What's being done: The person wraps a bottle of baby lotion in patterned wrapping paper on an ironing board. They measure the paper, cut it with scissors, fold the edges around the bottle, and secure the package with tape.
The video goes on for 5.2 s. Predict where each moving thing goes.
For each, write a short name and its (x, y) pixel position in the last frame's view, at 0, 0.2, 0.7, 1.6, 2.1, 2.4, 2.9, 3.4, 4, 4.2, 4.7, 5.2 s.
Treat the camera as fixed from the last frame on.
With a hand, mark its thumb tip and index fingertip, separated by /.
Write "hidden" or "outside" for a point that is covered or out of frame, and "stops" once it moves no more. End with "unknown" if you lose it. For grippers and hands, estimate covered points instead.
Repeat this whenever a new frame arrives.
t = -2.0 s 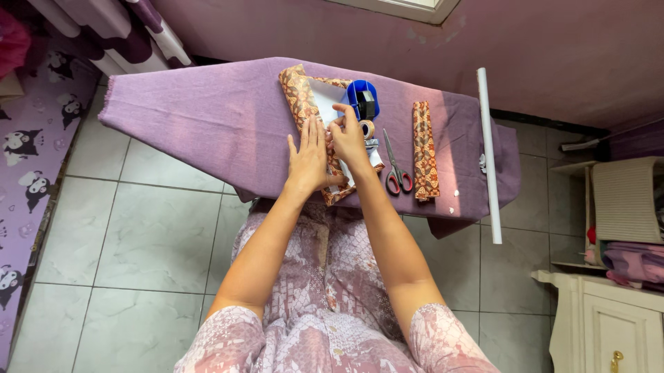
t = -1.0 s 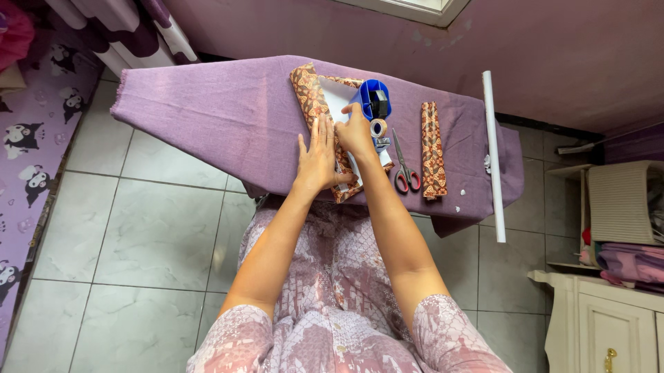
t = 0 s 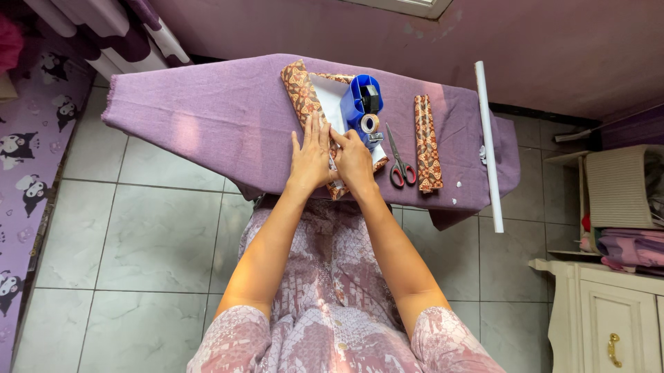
left hand: (341, 175)/(325, 120) (340, 174)/(320, 118) (348, 176)/(340, 118) (373, 132)/(360, 115) (373, 131)/(363, 113) (374, 133)/(364, 113) (376, 133)/(360, 113) (337, 173)/(333, 155) (340, 183)/(330, 155) (341, 184)/(331, 155) (342, 181)/(329, 148) (344, 188)/(332, 145)
right hand: (341, 146)/(331, 129) (342, 150)/(333, 136) (386, 131)/(386, 128) (362, 133)/(378, 118) (369, 146)/(378, 135) (365, 145)/(371, 136) (371, 148)/(377, 140) (357, 166)/(363, 149) (346, 150)/(345, 136) (345, 152)/(344, 136) (344, 153)/(341, 137) (352, 151)/(350, 143)

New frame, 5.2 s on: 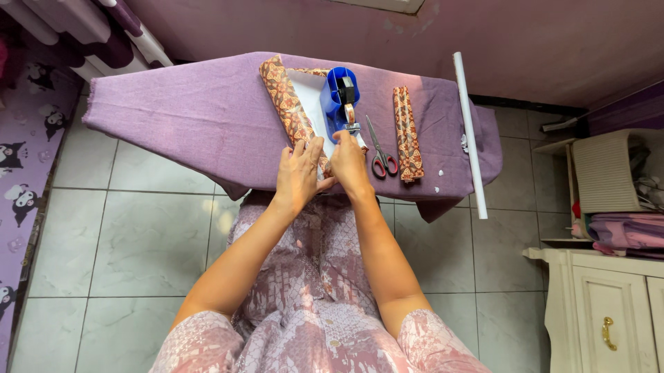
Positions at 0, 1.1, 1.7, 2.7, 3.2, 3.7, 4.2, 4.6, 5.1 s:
left hand: (333, 180)/(318, 137) (349, 107)/(335, 101) (351, 115)/(355, 114) (323, 146)/(325, 142) (330, 177)/(321, 146) (333, 183)/(323, 146) (328, 188)/(323, 147) (336, 190)/(323, 148) (340, 191)/(323, 146)
right hand: (339, 143)/(337, 136) (348, 124)/(353, 116) (353, 127)/(363, 116) (360, 157)/(372, 137) (340, 163)/(346, 147) (334, 163)/(344, 148) (330, 166)/(336, 156) (330, 167)/(331, 161) (336, 173)/(332, 155)

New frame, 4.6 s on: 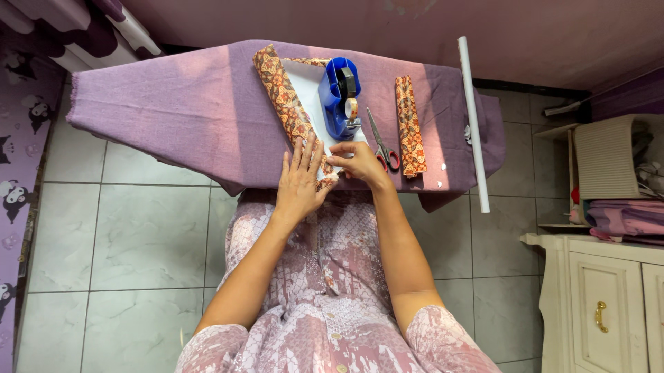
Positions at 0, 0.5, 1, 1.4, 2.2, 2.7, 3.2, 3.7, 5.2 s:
patterned wrapping paper package: (300, 112) (299, 115) (300, 107) (298, 102) (292, 114) (283, 119) (268, 122) (267, 123) (248, 123)
blue tape dispenser: (340, 97) (340, 97) (340, 89) (351, 81) (360, 83) stops
left hand: (335, 183)/(320, 140) (339, 184)/(320, 138) (326, 151)/(323, 132) (318, 128)/(313, 116) (292, 96)/(295, 86) (251, 53)/(254, 53) (269, 84)/(283, 72) (261, 73)/(263, 67) (262, 117)/(283, 95)
right hand: (328, 159)/(329, 152) (334, 165)/(329, 147) (336, 127)/(364, 110) (347, 111)/(366, 105) (295, 141)/(305, 130) (288, 147)/(297, 136) (283, 144)/(289, 131) (280, 144)/(288, 134) (280, 140)/(318, 121)

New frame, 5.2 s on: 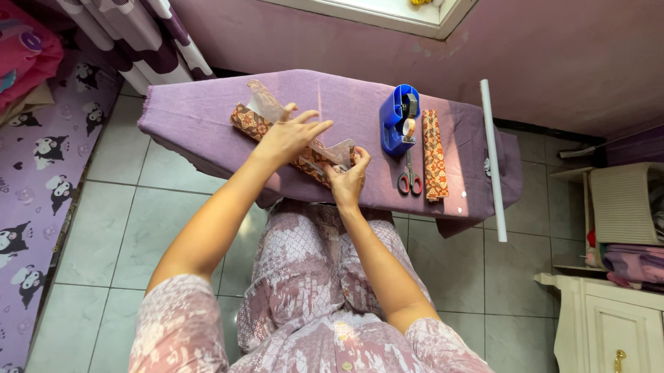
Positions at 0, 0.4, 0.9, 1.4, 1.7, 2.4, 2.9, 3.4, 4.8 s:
left hand: (306, 139)/(328, 121) (305, 148)/(317, 139) (308, 145)/(315, 141) (303, 142)/(309, 146) (295, 150)/(306, 143) (217, 126)/(212, 103) (238, 112)/(226, 122) (231, 110)/(222, 116) (298, 171)/(304, 160)
right hand: (320, 161)/(356, 147) (348, 160)/(357, 154) (361, 171)/(357, 166) (348, 183)/(346, 175) (332, 188)/(336, 175) (319, 177)/(311, 157) (321, 179)/(312, 159) (319, 178)/(306, 160) (308, 165)/(310, 157)

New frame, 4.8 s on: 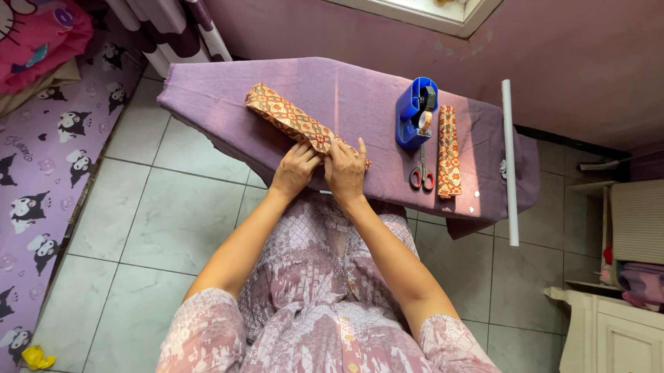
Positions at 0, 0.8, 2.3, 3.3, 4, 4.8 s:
patterned wrapping paper package: (304, 126) (305, 124) (302, 118) (306, 120) (303, 120) (303, 148)
left hand: (316, 160)/(323, 149) (322, 161)/(326, 147) (333, 137)/(311, 116) (244, 84)/(259, 90) (296, 142)/(323, 123) (332, 151)/(329, 149)
right hand: (327, 154)/(330, 147) (329, 155)/(330, 148) (339, 141)/(338, 143) (332, 163)/(329, 150) (334, 164)/(327, 150) (334, 174)/(342, 160)

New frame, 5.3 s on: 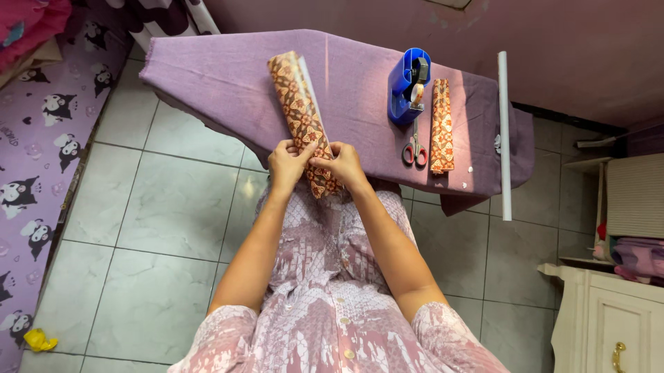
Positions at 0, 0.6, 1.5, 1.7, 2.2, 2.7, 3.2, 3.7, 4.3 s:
patterned wrapping paper package: (305, 124) (314, 120) (347, 104) (356, 99) (394, 77) (418, 58) (428, 51) (424, 52) (428, 59)
left hand: (313, 144)/(296, 143) (332, 152)/(328, 140) (363, 140)/(361, 134) (368, 138)/(367, 136) (399, 111)/(401, 104) (413, 72)/(419, 83) (421, 72)/(430, 80) (418, 77)/(430, 80) (420, 84)/(429, 90)
right hand: (312, 163)/(322, 150) (343, 150)/(342, 150) (358, 165)/(366, 149) (362, 163)/(372, 149) (423, 109)/(432, 99) (413, 108)/(422, 94) (416, 103)/(431, 93) (419, 115)/(429, 105) (414, 120)/(424, 117)

